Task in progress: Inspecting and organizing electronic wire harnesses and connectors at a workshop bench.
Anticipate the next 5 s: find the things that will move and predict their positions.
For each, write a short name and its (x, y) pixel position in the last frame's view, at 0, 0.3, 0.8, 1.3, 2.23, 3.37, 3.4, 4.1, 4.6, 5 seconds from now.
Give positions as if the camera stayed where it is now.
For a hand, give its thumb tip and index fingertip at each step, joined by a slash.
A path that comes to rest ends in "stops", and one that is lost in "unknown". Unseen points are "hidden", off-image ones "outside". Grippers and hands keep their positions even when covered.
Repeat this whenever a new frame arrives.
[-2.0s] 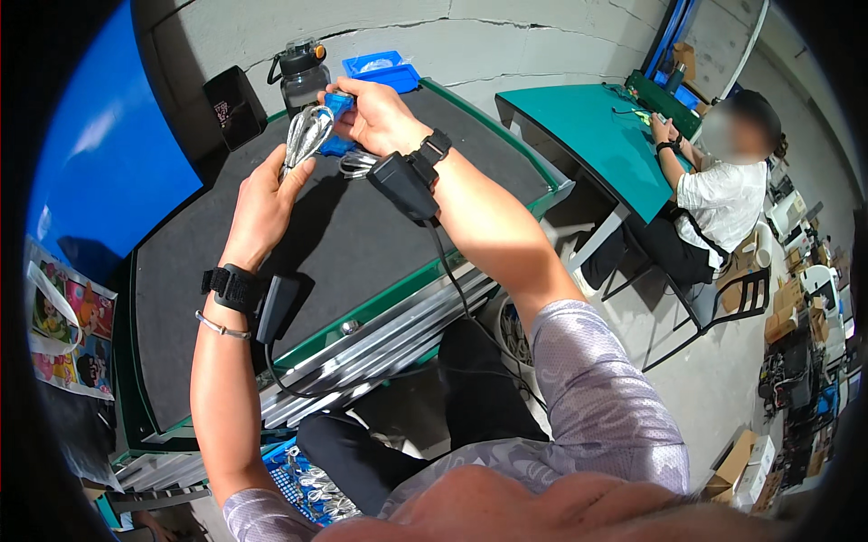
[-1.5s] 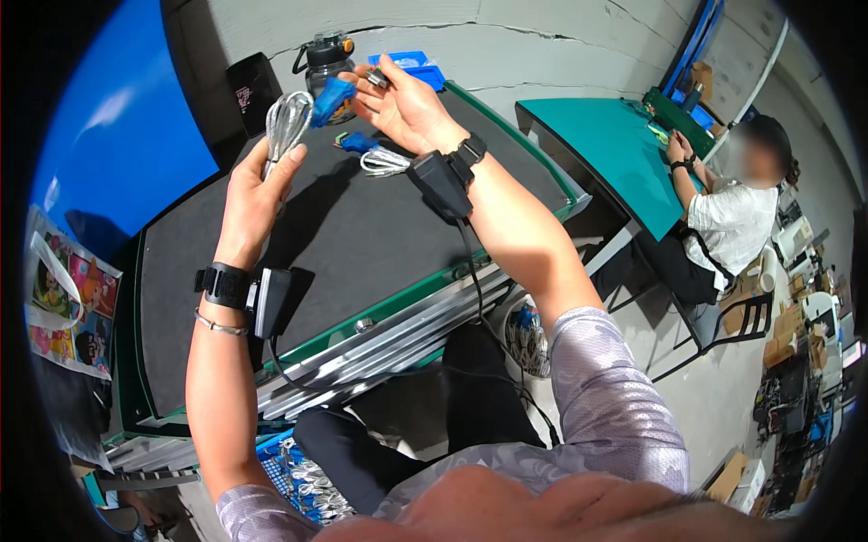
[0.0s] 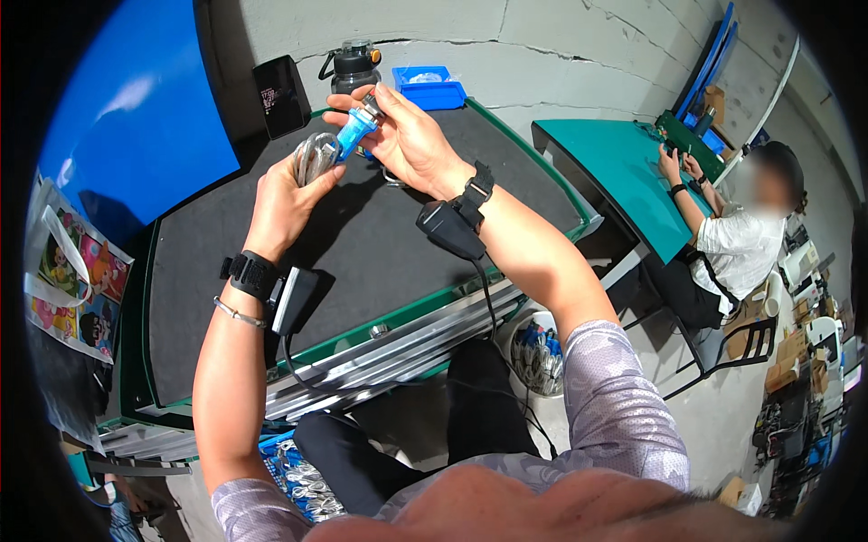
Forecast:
coiled silver cable with blue connector: (315, 159) (316, 159) (318, 164) (299, 155) (318, 158) (340, 161) (341, 161) (330, 153) (342, 145) (291, 136)
coiled silver cable with blue connector: (392, 178) (392, 178) (392, 178) (392, 178) (392, 178) (392, 178) (392, 178) (392, 178) (392, 178) (412, 174)
left hand: (340, 173)/(326, 165) (341, 173)/(327, 165) (341, 178)/(326, 169) (331, 169)/(316, 158) (309, 154)/(320, 166) (327, 155)/(355, 180) (327, 155)/(356, 181) (342, 170)/(339, 163) (323, 151)/(347, 158) (292, 148)/(290, 142)
right hand: (385, 85)/(354, 96) (382, 87)/(353, 96) (372, 100)/(343, 113) (374, 95)/(337, 99) (369, 103)/(355, 113) (363, 109)/(345, 133) (363, 110)/(347, 135) (353, 120)/(342, 135) (374, 112)/(346, 112) (385, 161)/(409, 142)

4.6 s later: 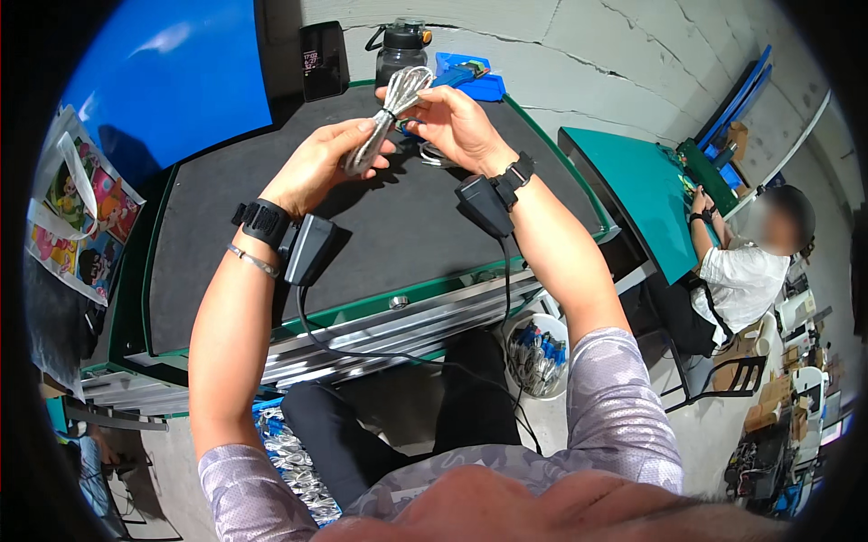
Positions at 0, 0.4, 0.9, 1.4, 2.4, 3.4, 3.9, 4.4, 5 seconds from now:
coiled silver cable with blue connector: (389, 114) (337, 97) (352, 145) stops
coiled silver cable with blue connector: (435, 154) (447, 156) (456, 131) (396, 120) (382, 119) (379, 132) (373, 118) (375, 132) (388, 140)
left hand: (368, 117)/(388, 129) (334, 110)/(330, 105) (318, 92)/(310, 92) (391, 130)/(406, 142) (377, 133)/(373, 153) (378, 151)/(362, 142) (371, 139)/(362, 122) (370, 149)/(362, 144) (380, 157)/(371, 159)
right hand: (423, 89)/(394, 84) (421, 139)/(445, 126) (441, 83)/(429, 101) (417, 90)/(402, 73) (418, 82)/(391, 99) (372, 437)/(247, 369) (422, 76)/(418, 103) (430, 73)/(404, 81) (434, 73)/(414, 89)

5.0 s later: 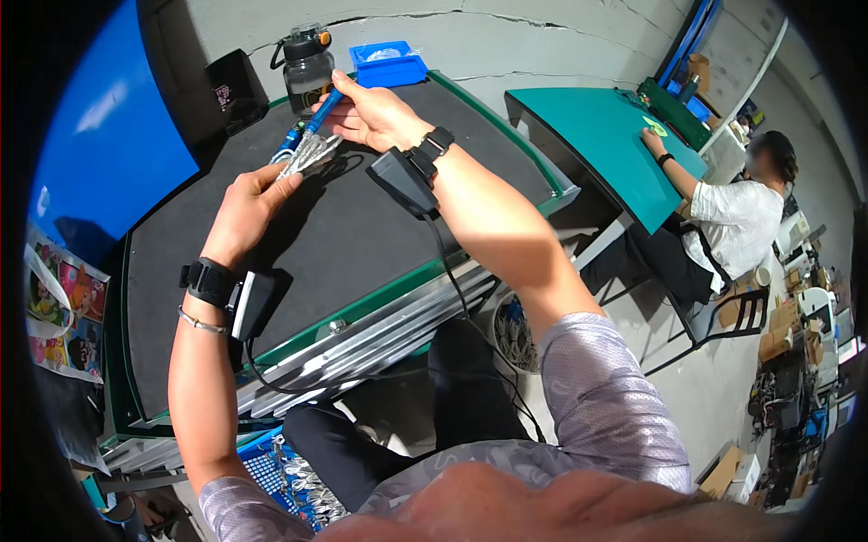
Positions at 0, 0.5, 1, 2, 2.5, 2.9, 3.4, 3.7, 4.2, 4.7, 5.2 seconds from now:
coiled silver cable with blue connector: (304, 157) (294, 152) (287, 148) (282, 144) (284, 155) (293, 169) (281, 175) stops
left hand: (298, 177)/(294, 180) (292, 177)/(285, 156) (290, 174)/(282, 148) (287, 167)/(285, 149) (292, 174)/(285, 147) (306, 180)/(299, 155) (304, 166)/(297, 159) (295, 163)/(287, 165) stops
right hand: (337, 74)/(323, 95) (373, 46)/(342, 66) (370, 43)/(325, 62) (363, 48)/(322, 61) (354, 54)/(318, 66) (334, 75)/(301, 89) (322, 86)/(291, 100) (322, 87)/(289, 97) (318, 91)/(288, 103) (324, 80)/(283, 105) (324, 81)/(289, 106)

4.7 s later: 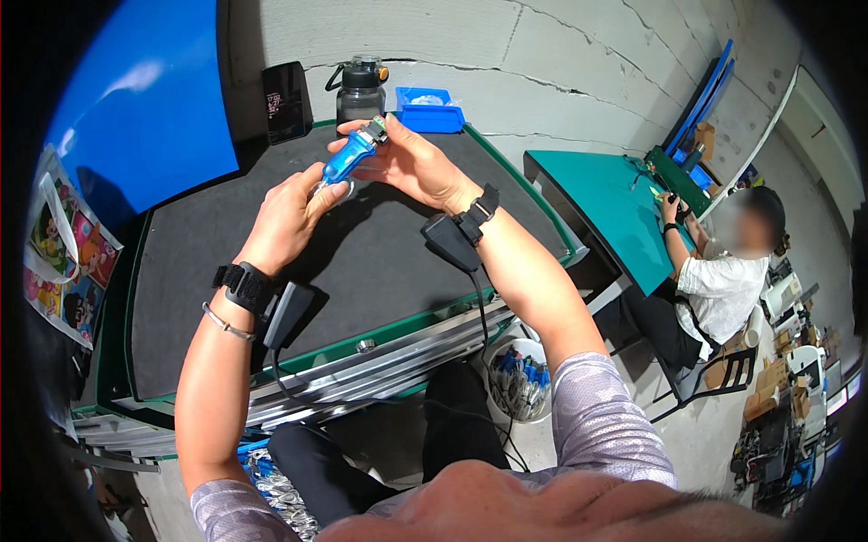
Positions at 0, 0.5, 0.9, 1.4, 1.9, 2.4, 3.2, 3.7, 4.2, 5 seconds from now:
coiled silver cable with blue connector: hidden hidden hidden hidden hidden hidden hidden (304, 198) (311, 182) (355, 192)
coiled silver cable with blue connector: (325, 188) (327, 189) (327, 196) (327, 221) (337, 196) (337, 191) (326, 178) (292, 159) (292, 181) (324, 189)
left hand: (344, 186)/(328, 187) (344, 187)/(329, 187) (343, 189)/(327, 191) (344, 173)/(365, 197) (345, 191)/(353, 203) (343, 182)/(352, 193) (337, 180)/(340, 171) (297, 173)/(289, 156) (292, 212)/(288, 178) (335, 194)/(351, 192)
right hand: (390, 115)/(343, 128) (389, 116)/(349, 130) (382, 122)/(348, 137) (375, 121)/(339, 128) (396, 109)/(374, 130) (382, 117)/(374, 141) (352, 154)/(341, 149) (366, 145)/(358, 148) (350, 178)/(346, 183) (361, 174)/(345, 151)

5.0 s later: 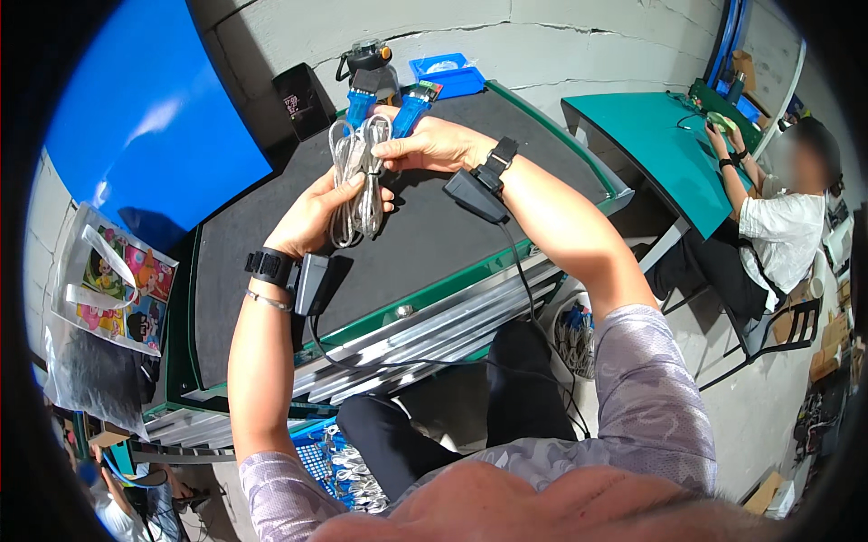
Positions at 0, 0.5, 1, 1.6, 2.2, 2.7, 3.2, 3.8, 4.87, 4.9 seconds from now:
coiled silver cable with blue connector: (374, 169) (373, 171) (372, 177) (372, 180) (358, 153) (363, 162) (334, 166) (316, 161) (340, 170) (341, 170)
coiled silver cable with blue connector: (347, 172) (344, 174) (345, 179) (344, 183) (338, 161) (341, 171) (321, 162) (304, 146) (338, 151) (339, 152)
left hand: (357, 174)/(376, 169) (355, 167)/(379, 166) (376, 189)/(383, 176) (386, 202)/(390, 179) (372, 192)/(375, 163) (366, 196)/(363, 169) (329, 179)/(319, 150) (299, 181)/(288, 143) (342, 185)/(325, 163) (345, 187)/(328, 164)
right hand: (376, 151)/(360, 133) (375, 153)/(351, 117) (371, 159)/(348, 121) (377, 156)/(355, 133) (368, 177)/(342, 126) (365, 181)/(346, 147) (362, 151)/(351, 105) (371, 131)/(353, 90) (364, 183)/(354, 152) (365, 182)/(354, 156)

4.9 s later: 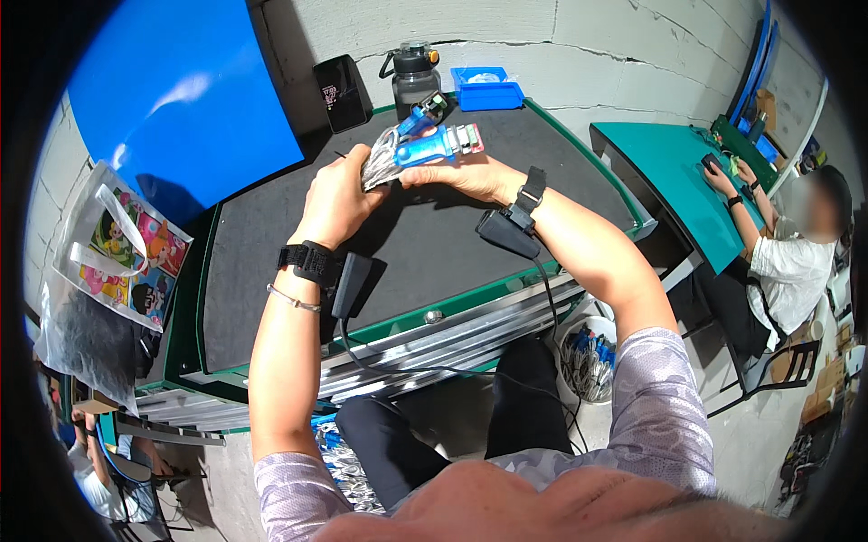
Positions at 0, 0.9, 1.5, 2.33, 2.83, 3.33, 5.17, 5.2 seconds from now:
coiled silver cable with blue connector: (382, 167) (382, 170) (227, 485) hidden hidden hidden hidden hidden
coiled silver cable with blue connector: (381, 149) (368, 174) (220, 491) hidden hidden hidden hidden hidden
bunch of silver cable with blue connectors: hidden hidden hidden hidden hidden hidden (546, 95) (506, 95)
left hand: (381, 185)/(366, 159) (396, 181)/(399, 174) (241, 494)/(235, 482) (393, 516)/(397, 511) (276, 408)/(275, 391) (309, 272)/(309, 251) (389, 117)/(423, 141) (381, 116)/(422, 141)
right hand: (407, 183)/(396, 155) (420, 175)/(412, 176) (433, 162)/(425, 161) (442, 150)/(433, 149) (452, 137)/(440, 133) (628, 367)/(632, 370) (540, 130)/(523, 92) (500, 130)/(483, 95)

